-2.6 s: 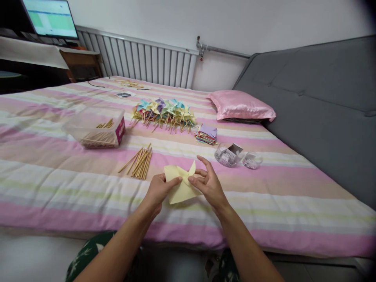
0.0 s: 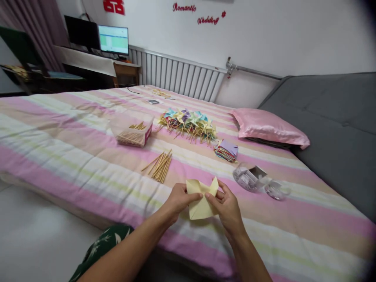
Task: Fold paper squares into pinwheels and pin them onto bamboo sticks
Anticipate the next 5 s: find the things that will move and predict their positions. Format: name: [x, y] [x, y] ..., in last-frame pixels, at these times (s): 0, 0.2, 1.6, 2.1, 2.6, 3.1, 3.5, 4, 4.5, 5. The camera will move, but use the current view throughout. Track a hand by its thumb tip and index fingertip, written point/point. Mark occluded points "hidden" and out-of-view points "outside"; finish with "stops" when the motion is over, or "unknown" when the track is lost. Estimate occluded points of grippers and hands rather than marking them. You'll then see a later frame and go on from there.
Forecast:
yellow paper pinwheel: [202, 197] [201, 198] [204, 195] [203, 196] [204, 200] [205, 201] [192, 181] [195, 185] [198, 184] [200, 182]
left hand: [205, 194]/[204, 193] [204, 195]/[204, 193] [205, 192]/[205, 191] [208, 193]/[206, 190] [208, 197]/[207, 194] [208, 197]/[207, 194] [192, 177]/[190, 172] [198, 183]/[197, 179] [202, 183]/[200, 179] [203, 185]/[202, 186]
right hand: [207, 192]/[213, 178] [206, 192]/[212, 178] [209, 190]/[215, 178] [208, 191]/[213, 177] [211, 190]/[213, 178] [213, 187]/[217, 177] [206, 198]/[203, 185] [199, 198]/[197, 195] [206, 190]/[204, 193] [208, 189]/[207, 191]

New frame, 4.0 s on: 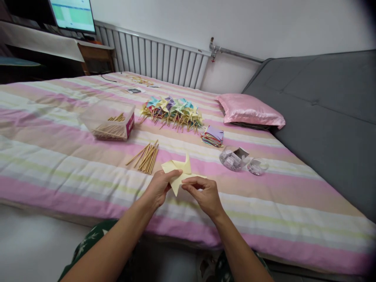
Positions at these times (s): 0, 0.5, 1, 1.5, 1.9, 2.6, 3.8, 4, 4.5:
yellow paper pinwheel: [180, 173] [183, 172] [185, 170] [187, 170] [188, 170] [187, 172] [195, 182] [194, 185] [193, 182]
left hand: [183, 171]/[182, 167] [186, 171]/[185, 167] [188, 172]/[187, 173] [190, 173]/[188, 177] [191, 175]/[189, 178] [189, 173]/[187, 174] [191, 175]/[191, 178] [194, 184]/[191, 188] [194, 181]/[191, 183]
right hand: [184, 185]/[182, 183] [191, 177]/[190, 180] [193, 176]/[192, 178] [193, 176]/[192, 178] [193, 177]/[192, 179] [192, 176]/[196, 176] [197, 178]/[199, 183] [194, 183]/[198, 188] [195, 179]/[193, 179]

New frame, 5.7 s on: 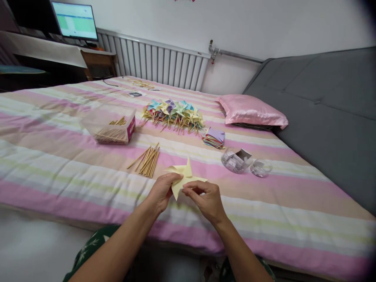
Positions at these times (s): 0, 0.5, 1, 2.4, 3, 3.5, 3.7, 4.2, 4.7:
yellow paper pinwheel: [184, 178] [186, 176] [188, 175] [189, 176] [188, 176] [186, 178] [192, 181] [195, 185] [195, 184]
left hand: [183, 177]/[182, 176] [187, 177]/[185, 182] [189, 177]/[186, 184] [190, 179]/[188, 186] [189, 179]/[187, 185] [185, 179]/[179, 187] [189, 182]/[185, 189] [195, 186]/[194, 191] [196, 185]/[193, 191]
right hand: [185, 190]/[183, 188] [189, 182]/[188, 186] [191, 181]/[192, 185] [191, 180]/[191, 185] [190, 180]/[191, 186] [196, 179]/[202, 172] [203, 176]/[208, 164] [196, 182]/[198, 170] [195, 182]/[199, 171]

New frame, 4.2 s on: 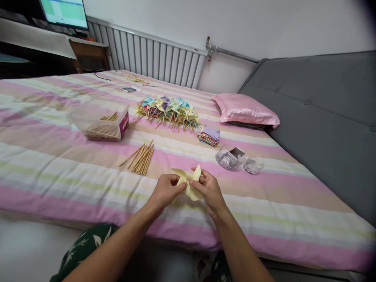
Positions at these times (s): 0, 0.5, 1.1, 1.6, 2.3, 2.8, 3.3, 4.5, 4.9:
yellow paper pinwheel: [189, 183] [189, 182] [187, 184] [185, 186] [176, 176] [181, 174] [184, 178] [185, 191] [187, 191]
left hand: [188, 184]/[188, 189] [189, 183]/[186, 189] [189, 181]/[184, 187] [187, 180]/[183, 185] [175, 171]/[175, 171] [179, 172]/[172, 180] [181, 174]/[179, 177] [187, 186]/[184, 192] [190, 185]/[188, 190]
right hand: [189, 180]/[192, 168] [188, 180]/[193, 169] [187, 181]/[191, 169] [187, 179]/[194, 167] [178, 191]/[174, 184] [180, 184]/[179, 186] [203, 171]/[203, 164] [189, 187]/[194, 187] [189, 185]/[196, 184]

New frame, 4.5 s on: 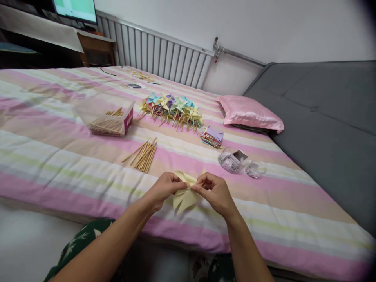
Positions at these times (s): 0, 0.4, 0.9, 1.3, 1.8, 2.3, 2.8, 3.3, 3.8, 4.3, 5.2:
yellow paper pinwheel: [188, 190] [190, 190] [188, 187] [188, 183] [180, 174] [183, 174] [186, 173] [187, 173] [190, 178] [190, 176] [179, 165]
left hand: [191, 185]/[187, 191] [194, 185]/[191, 190] [190, 182]/[187, 186] [188, 179]/[185, 184] [178, 172]/[178, 170] [184, 176]/[183, 179] [187, 176]/[183, 180] [186, 176]/[183, 179] [191, 181]/[186, 184] [192, 178]/[185, 182] [178, 165]/[173, 171]
right hand: [193, 187]/[198, 187] [192, 185]/[199, 184] [193, 182]/[197, 172] [203, 174]/[211, 161] [183, 190]/[179, 184] [187, 181]/[187, 184] [190, 180]/[191, 183] [188, 181]/[189, 184] [190, 179]/[199, 169] [191, 178]/[196, 170] [235, 168]/[234, 164]

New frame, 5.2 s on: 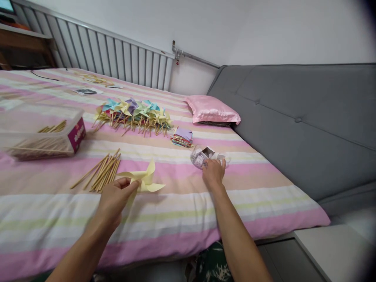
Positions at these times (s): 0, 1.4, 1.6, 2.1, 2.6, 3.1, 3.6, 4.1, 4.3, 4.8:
small open box of pins: [208, 153] [213, 159] [212, 159] [209, 163] stops
small metal pin: hidden hidden hidden [173, 180] [167, 191] [167, 192] [165, 190] [163, 190] [164, 189] [166, 182]
left hand: [142, 180]/[137, 187] [142, 181]/[139, 188] [142, 181]/[137, 188] [135, 181]/[132, 188] stops
right hand: [204, 166]/[204, 163] [204, 168]/[203, 168] [205, 164]/[204, 163] [178, 178]/[177, 178] [169, 194]/[166, 185] [172, 191]/[168, 192] [170, 190]/[166, 189] [167, 190]/[162, 191] [168, 188]/[163, 190] [170, 183]/[167, 184]

